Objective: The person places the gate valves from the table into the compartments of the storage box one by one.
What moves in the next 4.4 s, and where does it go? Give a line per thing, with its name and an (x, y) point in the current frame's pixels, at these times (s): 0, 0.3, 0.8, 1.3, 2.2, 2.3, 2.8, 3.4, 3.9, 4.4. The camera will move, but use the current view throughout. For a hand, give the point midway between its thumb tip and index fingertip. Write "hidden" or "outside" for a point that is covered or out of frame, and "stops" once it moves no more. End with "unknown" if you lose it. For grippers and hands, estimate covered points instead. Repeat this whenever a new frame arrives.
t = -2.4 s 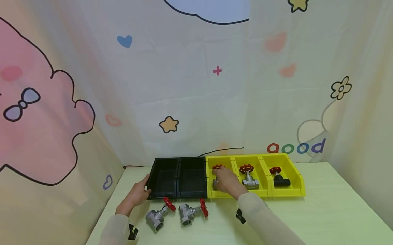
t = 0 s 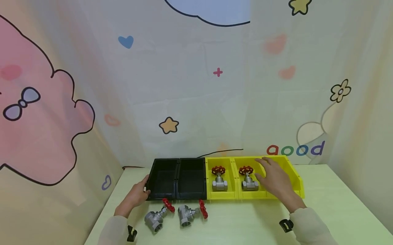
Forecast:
right hand: (254, 164) (263, 165) (276, 170) (286, 173) (291, 173) stops

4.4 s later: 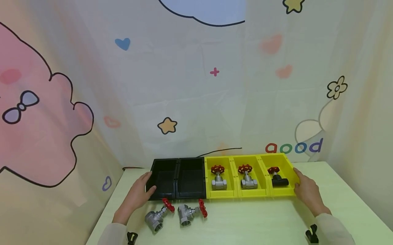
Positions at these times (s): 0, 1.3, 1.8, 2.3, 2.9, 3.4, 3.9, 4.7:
left hand: (159, 175) (176, 182) (182, 192) (188, 202) (191, 212) (192, 216) (193, 216) (196, 226)

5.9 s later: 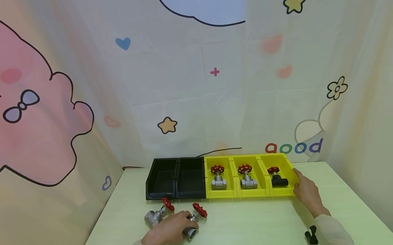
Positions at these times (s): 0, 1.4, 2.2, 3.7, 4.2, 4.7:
silver gate valve with red handwheel: (194, 220) (188, 203) (186, 185) (191, 169) (193, 171) (193, 173)
left hand: (195, 228) (190, 211) (190, 191) (198, 173) stops

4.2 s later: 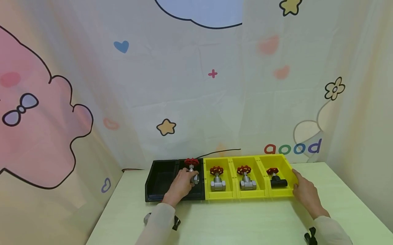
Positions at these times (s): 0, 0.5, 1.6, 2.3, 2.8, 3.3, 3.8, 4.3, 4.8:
left hand: (198, 175) (198, 177) (199, 179) (198, 180) (199, 180) (201, 176) (202, 175) (199, 177) (193, 183)

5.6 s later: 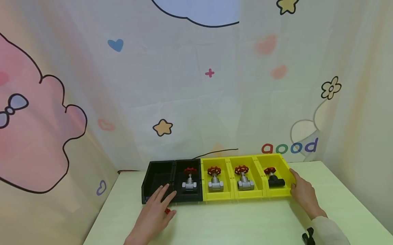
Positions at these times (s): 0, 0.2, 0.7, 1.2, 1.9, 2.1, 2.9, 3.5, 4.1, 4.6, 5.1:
silver gate valve with red handwheel: (166, 212) (166, 212) (166, 212) (166, 212) (166, 212) (156, 217) (155, 218) (154, 219) (153, 220) (153, 221) (150, 220)
left hand: (180, 196) (176, 201) (169, 209) (166, 217) (165, 221) (165, 222) (165, 228) (163, 227) (165, 229) (166, 230) (162, 226)

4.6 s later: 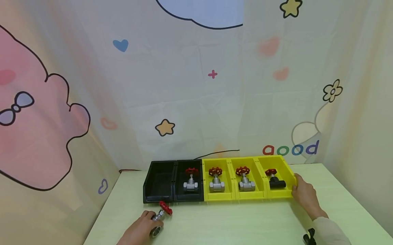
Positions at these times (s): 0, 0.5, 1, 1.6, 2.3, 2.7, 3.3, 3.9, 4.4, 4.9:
silver gate valve with red handwheel: (158, 218) (155, 216) (153, 210) (153, 198) (155, 183) (156, 177) (158, 175) (160, 175) (162, 176) (163, 179)
left hand: (167, 229) (163, 226) (156, 217) (157, 205) (161, 188) (162, 183) (164, 180) (167, 178) stops

